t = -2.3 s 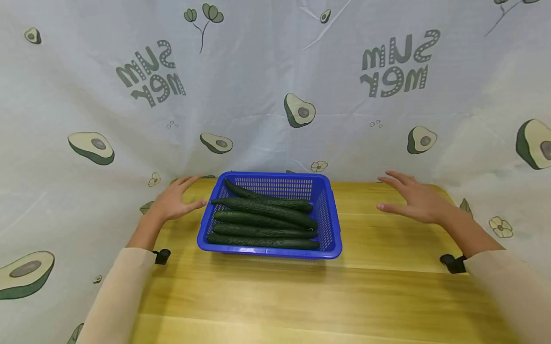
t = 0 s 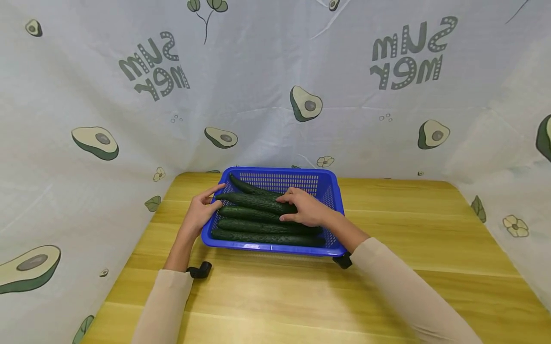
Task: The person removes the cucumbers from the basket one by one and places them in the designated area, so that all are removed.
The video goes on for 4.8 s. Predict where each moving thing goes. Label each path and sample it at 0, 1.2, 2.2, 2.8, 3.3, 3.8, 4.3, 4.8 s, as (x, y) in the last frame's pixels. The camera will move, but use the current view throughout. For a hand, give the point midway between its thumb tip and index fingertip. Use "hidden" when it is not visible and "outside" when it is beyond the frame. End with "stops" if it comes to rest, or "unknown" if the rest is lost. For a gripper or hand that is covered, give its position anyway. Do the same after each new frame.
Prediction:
long dark green cucumber: (269, 205) (269, 203) (270, 188) (313, 185) (350, 188) (386, 189) (391, 200) (393, 205)
right hand: (288, 211) (289, 205) (302, 192) (345, 187) (380, 192) (417, 193) (419, 202) (412, 206)

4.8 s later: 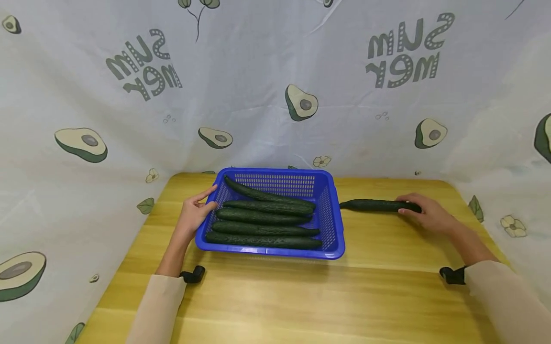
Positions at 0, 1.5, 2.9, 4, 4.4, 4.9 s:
right hand: (410, 206) (370, 180) (284, 176) (277, 198) stops

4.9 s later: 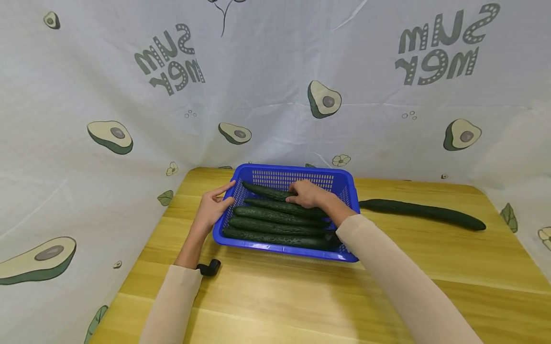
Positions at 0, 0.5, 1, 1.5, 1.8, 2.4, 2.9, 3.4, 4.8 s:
curved dark green cucumber: (282, 195) (284, 185) (285, 181) (304, 181) (323, 182) (365, 186) (400, 195) (413, 209) (416, 218)
right hand: (296, 197) (301, 186) (305, 182) (329, 181) (348, 183) (390, 189) (424, 198) (431, 212) (423, 217)

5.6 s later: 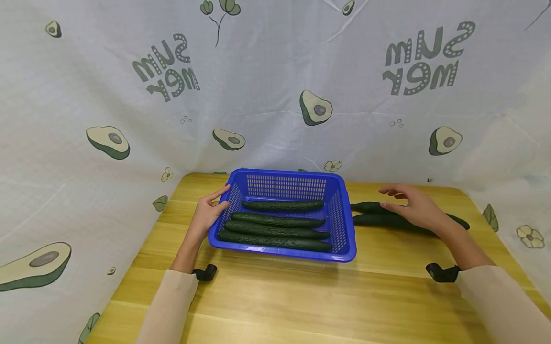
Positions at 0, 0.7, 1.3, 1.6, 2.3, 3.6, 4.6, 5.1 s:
short dark green cucumber: (282, 206) (282, 206) (282, 206) (282, 206) (282, 206) (281, 207) (285, 183) (302, 183)
right hand: (392, 199) (344, 176) (315, 176) (303, 178) (294, 193) (294, 208) (307, 185) (327, 186)

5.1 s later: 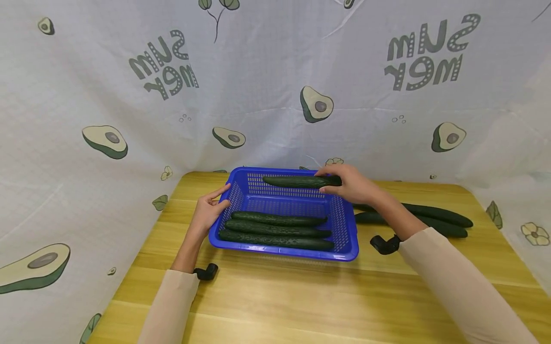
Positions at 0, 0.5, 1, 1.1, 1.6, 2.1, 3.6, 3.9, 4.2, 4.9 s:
short dark green cucumber: (303, 182) (326, 183) (355, 188) (362, 189) (386, 200) (398, 212) (396, 232) (399, 231) (404, 233) (404, 233)
right hand: (329, 184) (352, 185) (382, 191) (388, 193) (413, 204) (424, 217) (420, 236) (421, 230) (415, 217) (366, 191)

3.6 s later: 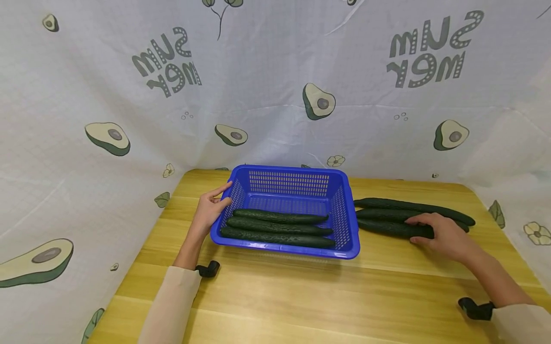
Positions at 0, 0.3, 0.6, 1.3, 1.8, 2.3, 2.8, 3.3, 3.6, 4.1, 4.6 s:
right hand: (421, 234) (423, 228) (417, 215) (368, 188) (329, 181) (300, 181) (281, 195) (281, 206) (282, 212) (285, 220) (287, 220)

